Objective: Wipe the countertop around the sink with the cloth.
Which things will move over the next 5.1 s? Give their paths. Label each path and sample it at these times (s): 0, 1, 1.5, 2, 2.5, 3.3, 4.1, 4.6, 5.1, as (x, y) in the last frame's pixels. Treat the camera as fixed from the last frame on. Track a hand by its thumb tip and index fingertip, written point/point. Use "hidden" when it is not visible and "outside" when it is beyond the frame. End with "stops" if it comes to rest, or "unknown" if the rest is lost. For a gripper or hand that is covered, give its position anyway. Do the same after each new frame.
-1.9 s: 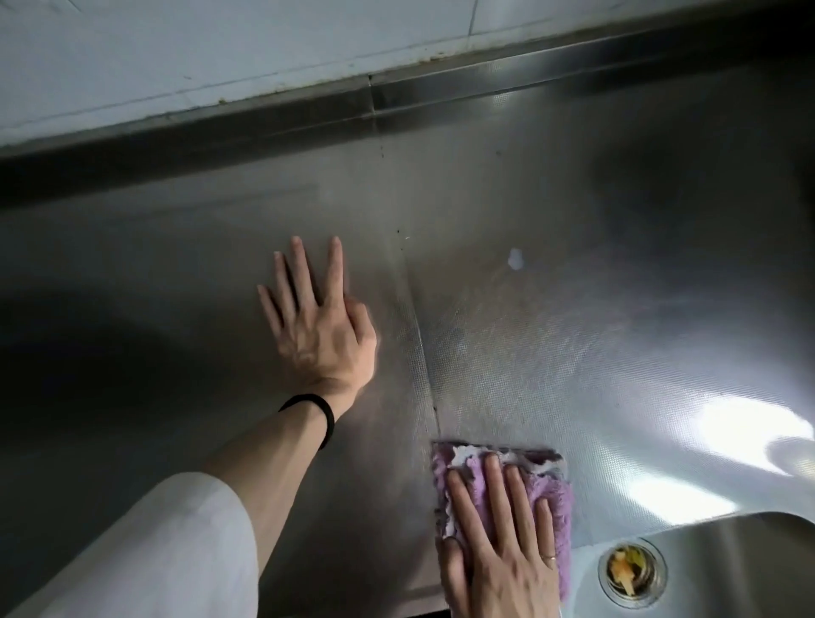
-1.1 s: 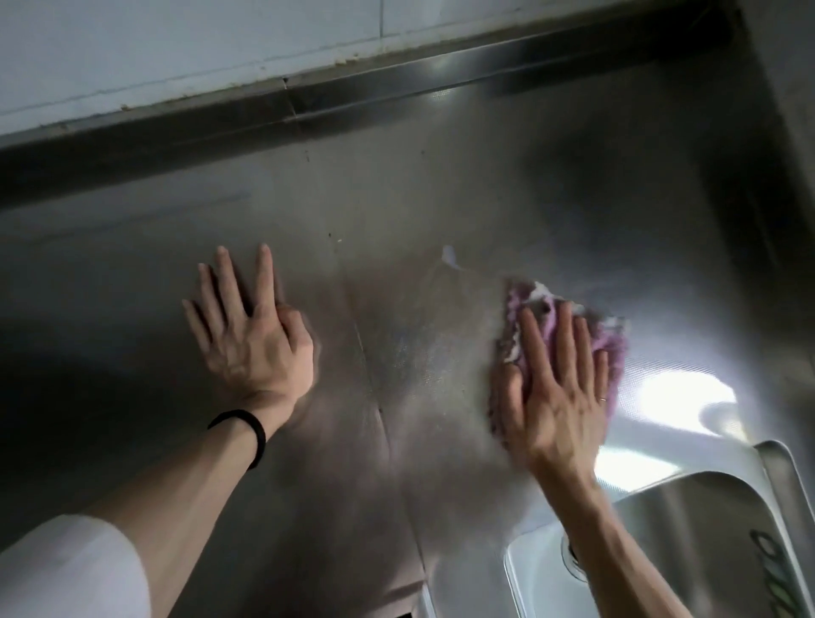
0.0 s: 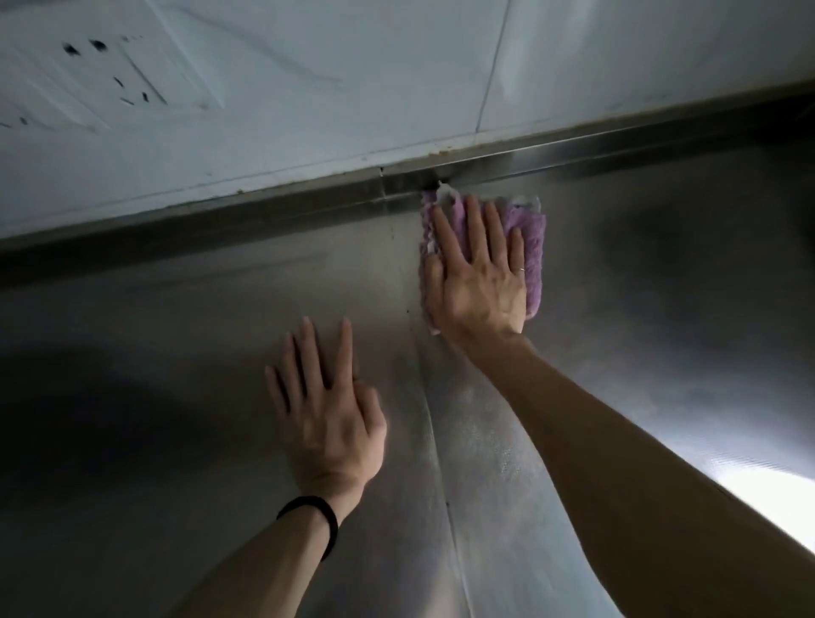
pink and grey cloth: (484, 255) (611, 253) (618, 340) (744, 334) (644, 411) (516, 559) (751, 569) (576, 585) outside
left hand: (357, 392)/(335, 325) (359, 389)/(333, 326) (354, 386)/(332, 324) (354, 388)/(332, 327) (354, 388)/(334, 323) (349, 385)/(333, 323) (347, 382)/(330, 324) (465, 474)/(500, 401) (540, 564)/(601, 514)
right hand: (438, 253)/(448, 206) (561, 241)/(579, 194) (566, 359)/(569, 302) (691, 317)/(724, 272) (591, 423)/(603, 365) (453, 581)/(468, 511) (694, 542)/(741, 497) (518, 600)/(538, 536) outside

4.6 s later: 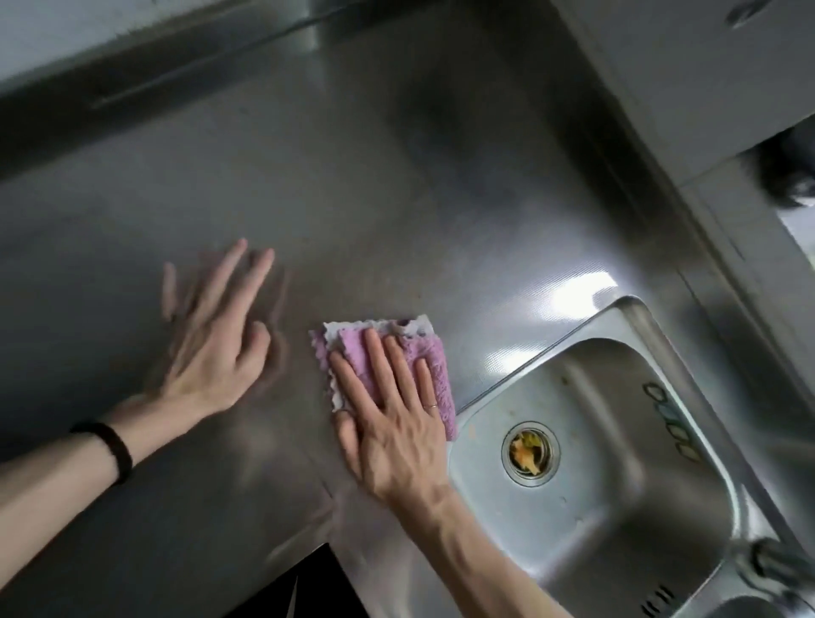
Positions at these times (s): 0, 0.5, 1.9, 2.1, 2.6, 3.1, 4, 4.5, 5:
pink and grey cloth: (386, 380) (638, 263) (473, 375) (402, 445) (441, 606) (422, 547) (454, 577) (472, 604) (487, 615)
left hand: (258, 324)/(265, 249) (360, 380)/(391, 319) (359, 380)/(393, 319) (359, 385)/(394, 319) (378, 383)/(406, 323) (430, 398)/(460, 343) (437, 409)/(457, 348) (444, 413)/(463, 358) (459, 590)/(461, 516)
right hand: (343, 411)/(345, 354) (613, 261)/(633, 228) (434, 371)/(478, 342) (348, 454)/(383, 408) outside/(410, 564) (382, 585)/(395, 525) (413, 608)/(414, 550) outside/(440, 573) outside/(456, 590)

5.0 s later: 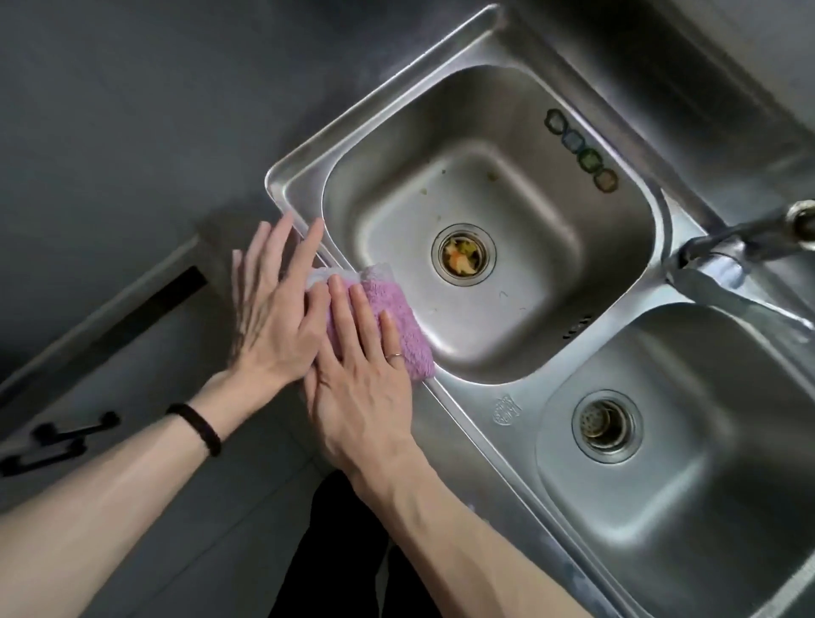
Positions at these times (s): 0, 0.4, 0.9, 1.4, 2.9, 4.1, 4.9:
pink and grey cloth: (365, 325) (435, 403) (515, 530) (459, 462) (526, 537) outside outside
left hand: (316, 281)/(314, 218) (376, 330)/(383, 279) (380, 334)/(379, 288) (379, 333)/(383, 289) (468, 457)/(495, 402) (589, 598)/(619, 533) outside/(616, 559)
right hand: (312, 358)/(323, 296) (380, 432)/(387, 375) (478, 572)/(474, 502) (414, 490)/(426, 429) (473, 541)/(506, 488) outside outside

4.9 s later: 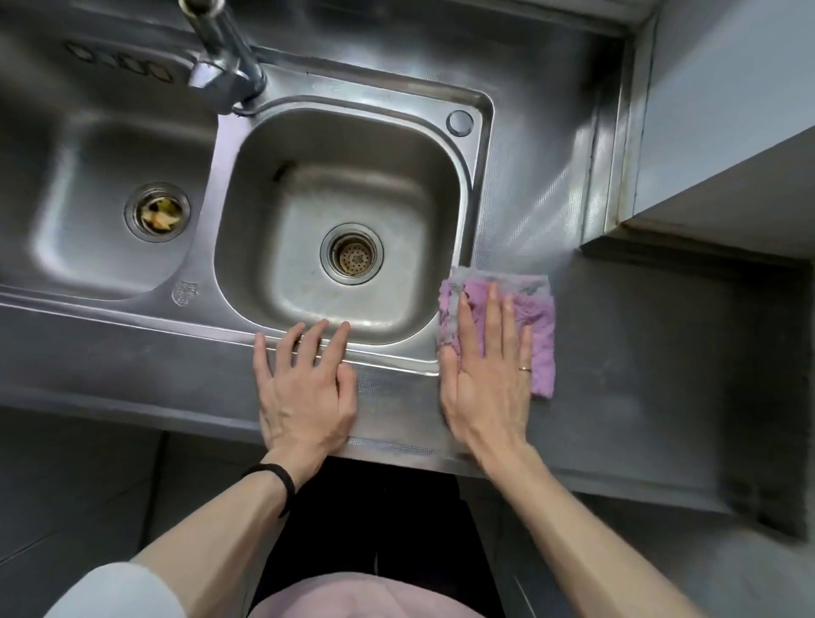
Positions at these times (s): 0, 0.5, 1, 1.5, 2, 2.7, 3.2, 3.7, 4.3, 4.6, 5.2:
pink and grey cloth: (498, 334) (518, 278) (686, 344) (575, 406) (663, 429) (533, 216) (529, 88) (323, 41) (511, 91) (510, 204) (525, 139)
left hand: (341, 365)/(340, 326) (340, 365)/(339, 327) (339, 363)/(340, 330) (339, 365)/(339, 333) (338, 371)/(339, 336) (337, 368)/(342, 342) (218, 268)/(200, 251) (218, 247)/(242, 262) (208, 253)/(190, 197) (206, 260)/(191, 205) (211, 267)/(191, 211)
right hand: (453, 344)/(474, 297) (476, 281)/(495, 235) (645, 346)/(673, 301) (518, 405)/(556, 365) (620, 428)/(647, 387) (491, 222)/(504, 179) (487, 87)/(510, 59) (284, 57)/(278, 7) (475, 102)/(489, 58) (469, 212)/(490, 179) (488, 151)/(494, 121)

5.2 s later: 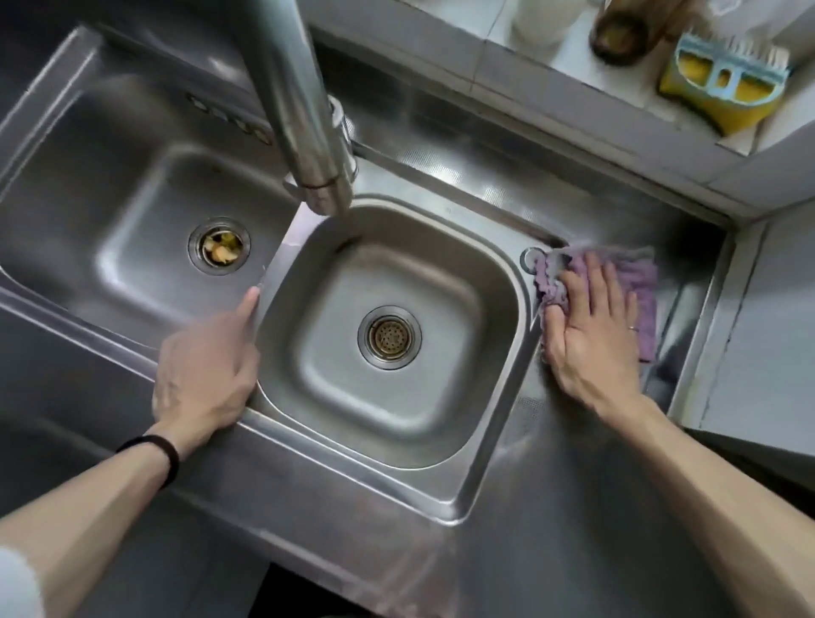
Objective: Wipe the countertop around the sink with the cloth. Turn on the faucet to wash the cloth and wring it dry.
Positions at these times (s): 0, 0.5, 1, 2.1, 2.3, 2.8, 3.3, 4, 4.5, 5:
pink and grey cloth: (597, 302) (487, 509) (280, 415) (262, 300) (266, 288) (279, 270) (268, 352) (351, 438) (360, 436) (361, 439)
left hand: (251, 346)/(249, 285) (227, 346)/(224, 296) (207, 355)/(204, 297) (236, 359)/(223, 302) (241, 359)/(231, 298) (239, 363)/(234, 302) (236, 356)/(235, 302) (234, 356)/(239, 307) (338, 199)/(343, 176) (332, 201)/(334, 207)
right hand: (555, 304)/(568, 270) (440, 525)/(449, 500) (231, 454)/(225, 407) (226, 353)/(223, 307) (243, 327)/(235, 292) (242, 307)/(242, 277) (247, 379)/(269, 329) (354, 442)/(355, 433) (362, 441)/(338, 462) (363, 463)/(357, 435)

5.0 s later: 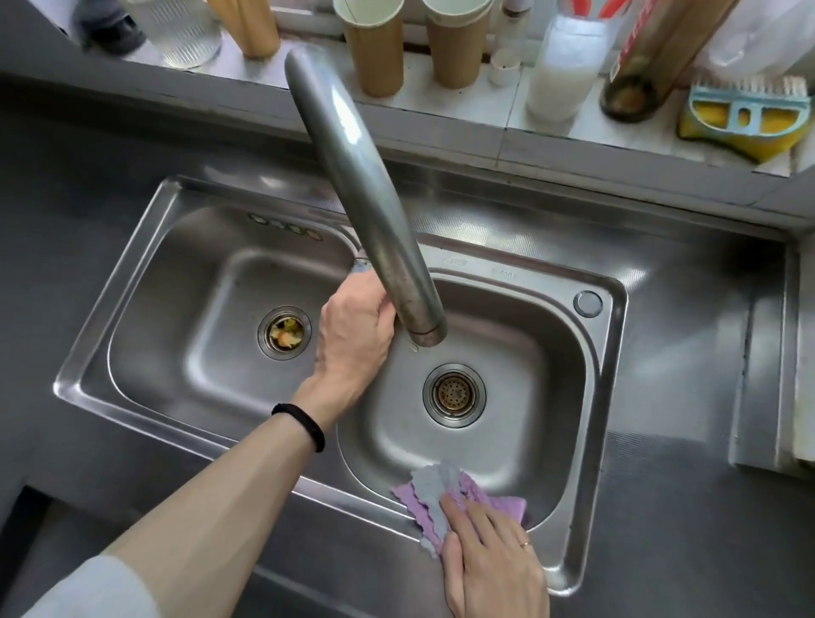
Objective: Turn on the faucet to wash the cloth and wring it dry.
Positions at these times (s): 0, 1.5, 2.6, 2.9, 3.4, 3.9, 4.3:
pink and grey cloth: (455, 510) (456, 509) (423, 348) (407, 359) (431, 372) stops
left hand: (395, 290)/(396, 294) (389, 303)/(389, 306) (337, 379)/(370, 374) (352, 390)/(385, 379) (404, 394)/(414, 363) (434, 357)/(448, 342) (398, 349)/(419, 345)
right hand: (462, 535)/(449, 505) (456, 534)/(449, 502) (425, 334)/(434, 319) (418, 347)/(421, 341) (454, 357)/(454, 354) (445, 363)/(440, 348) (494, 382)/(486, 380)

